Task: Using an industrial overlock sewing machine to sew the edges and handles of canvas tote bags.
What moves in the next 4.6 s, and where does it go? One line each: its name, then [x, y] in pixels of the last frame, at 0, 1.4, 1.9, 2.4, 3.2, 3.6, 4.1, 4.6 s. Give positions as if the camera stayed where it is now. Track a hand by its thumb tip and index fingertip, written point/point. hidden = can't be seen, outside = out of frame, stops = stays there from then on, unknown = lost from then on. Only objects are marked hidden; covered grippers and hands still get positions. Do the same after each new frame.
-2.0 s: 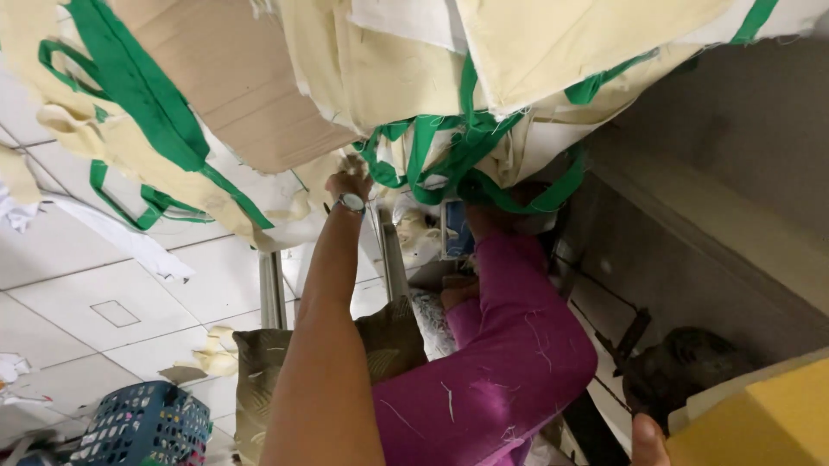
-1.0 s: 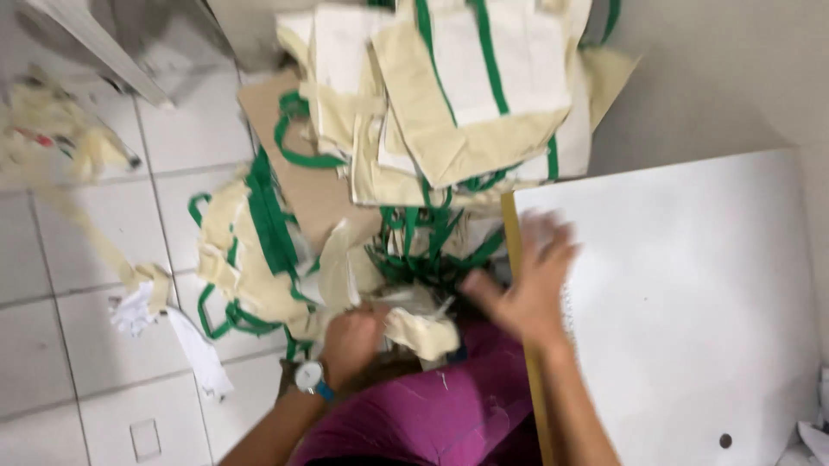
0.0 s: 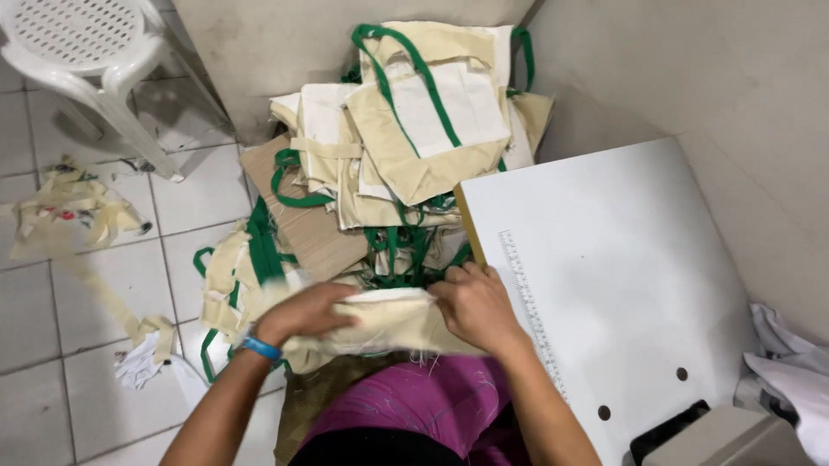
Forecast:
cream tote bag with green handles: [376, 324] [595, 383] [597, 417] [602, 435] [612, 434] [627, 433] [613, 425] [652, 436]
left hand: [360, 322]/[366, 307] outside outside outside outside outside [594, 349]/[579, 280] [652, 330]/[676, 316]
right hand: [442, 297]/[431, 294] outside outside outside outside outside outside outside

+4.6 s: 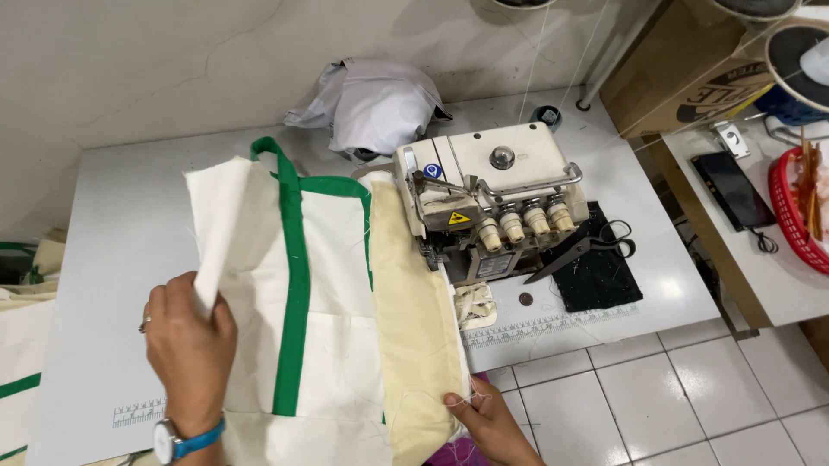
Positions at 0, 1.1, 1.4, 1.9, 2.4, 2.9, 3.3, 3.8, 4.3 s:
cream tote bag with green handles: [330, 317] [335, 280] [332, 266] [327, 251] [311, 224] [275, 283] [268, 277] [275, 295] [302, 365]
left hand: [211, 305]/[195, 280] [440, 275]/[400, 212] [427, 279]/[389, 214] [424, 334]/[429, 312] [408, 280]/[407, 257] [412, 312]/[391, 268] [340, 285]/[380, 263] [369, 275]/[390, 261] [411, 295]/[412, 274]
right hand: [445, 394]/[433, 378] [440, 330]/[430, 327] [439, 306]/[428, 309] [445, 298]/[435, 322] [475, 324]/[468, 342] [445, 313]/[453, 276] [436, 349]/[448, 349] [364, 335]/[361, 341] [407, 384]/[396, 362]

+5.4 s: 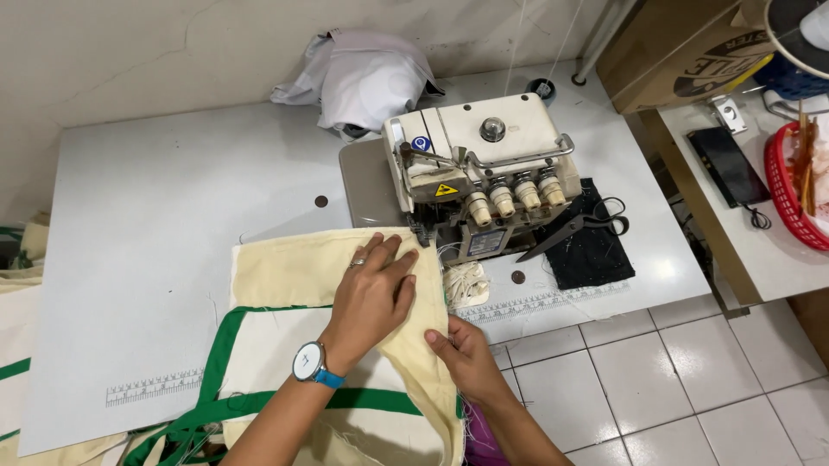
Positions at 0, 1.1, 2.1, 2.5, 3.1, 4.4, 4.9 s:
cream tote bag with green handles: [330, 349] [334, 319] [322, 279] [320, 255] [319, 242] [270, 235] [270, 296]
left hand: [407, 278]/[414, 255] [400, 225]/[399, 202] [383, 164]/[381, 144] [373, 136]/[373, 130] [418, 321]/[425, 312] [386, 220]/[395, 210] [350, 256]/[394, 238]
right hand: [427, 333]/[416, 320] [427, 305]/[423, 300] [427, 303]/[418, 289] [428, 292]/[419, 291] [438, 306]/[435, 309] [465, 294]/[479, 280] [356, 316]/[355, 310]

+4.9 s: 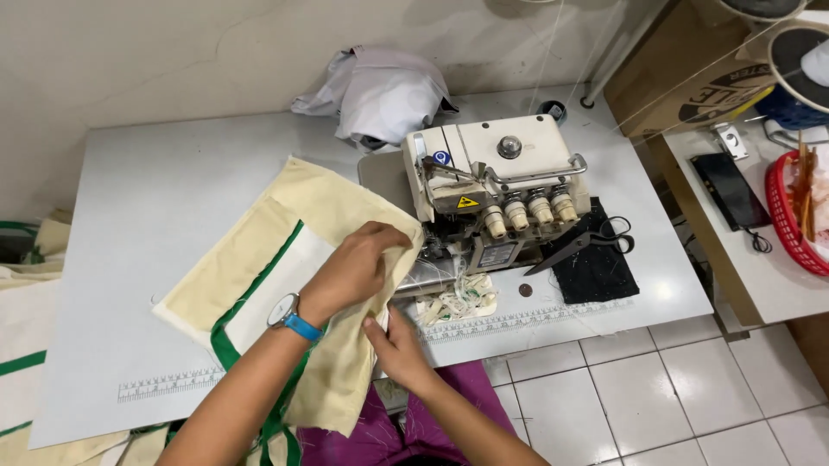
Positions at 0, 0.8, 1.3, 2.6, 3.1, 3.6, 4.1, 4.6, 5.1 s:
cream tote bag with green handles: [288, 298] [345, 365] [358, 359] [350, 273] [349, 272] [344, 239] [331, 215] [307, 217] [304, 290]
black scissors: [586, 243] [586, 243] [586, 243] [586, 243] [586, 243] [586, 243] [586, 243] [591, 250] [567, 270]
left hand: [366, 261]/[409, 246] [404, 270]/[419, 257] [408, 273]/[425, 245] [398, 179]/[398, 175] [442, 304]/[434, 270] [440, 280]/[415, 231] [438, 275]/[404, 197] [420, 255]/[408, 181] [397, 272]/[371, 245]
right hand: [368, 321]/[367, 315] [436, 351]/[422, 343] [451, 348]/[436, 338] [433, 305]/[425, 289] [443, 334]/[433, 326] [438, 311]/[428, 306] [472, 304]/[468, 297] [574, 278]/[550, 257] [550, 287]/[537, 258]

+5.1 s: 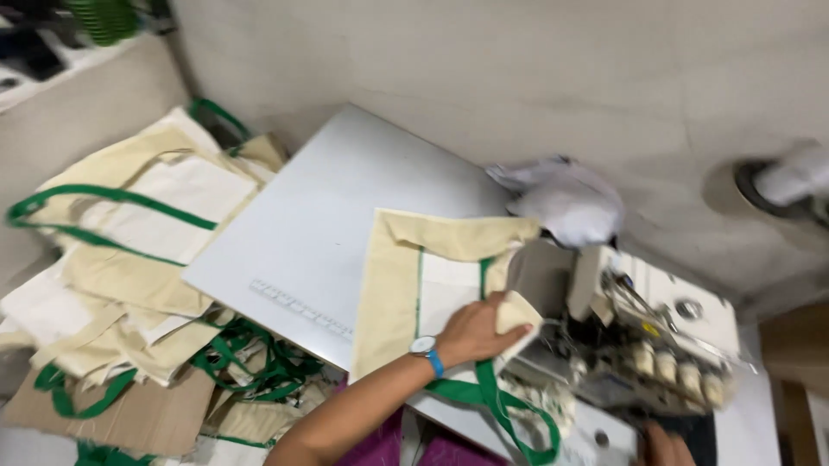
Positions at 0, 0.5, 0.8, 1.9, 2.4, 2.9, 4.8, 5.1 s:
cream tote bag with green handles: [440, 298] [424, 309] [423, 321] [351, 316] [259, 256] [211, 181] [174, 195] [174, 195]
black scissors: [665, 440] [637, 439] [625, 429] [673, 448] hidden hidden hidden hidden
bunch of cream tote bags: hidden hidden hidden hidden hidden hidden [252, 446] outside
left hand: [532, 334]/[508, 300] [506, 342]/[489, 334] [513, 347]/[492, 345] [369, 343]/[362, 305] [217, 264]/[223, 250] [137, 197]/[126, 173] [277, 446]/[276, 447] outside
right hand: [634, 446]/[638, 410] [566, 365]/[575, 353] [551, 355]/[563, 350] [645, 445]/[614, 406] unknown

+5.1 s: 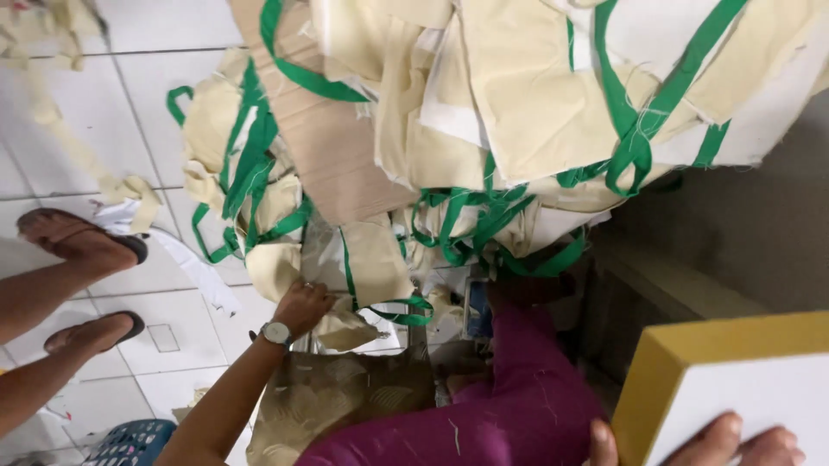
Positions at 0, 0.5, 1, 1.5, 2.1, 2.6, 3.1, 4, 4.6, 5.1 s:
bunch of cream tote bags: [339, 274] [318, 395] [798, 450] outside outside stops
frayed cream tote bag with green handles: hidden hidden outside outside [702, 436] outside outside outside outside outside
left hand: [327, 300]/[326, 301] outside outside outside outside outside outside outside outside outside

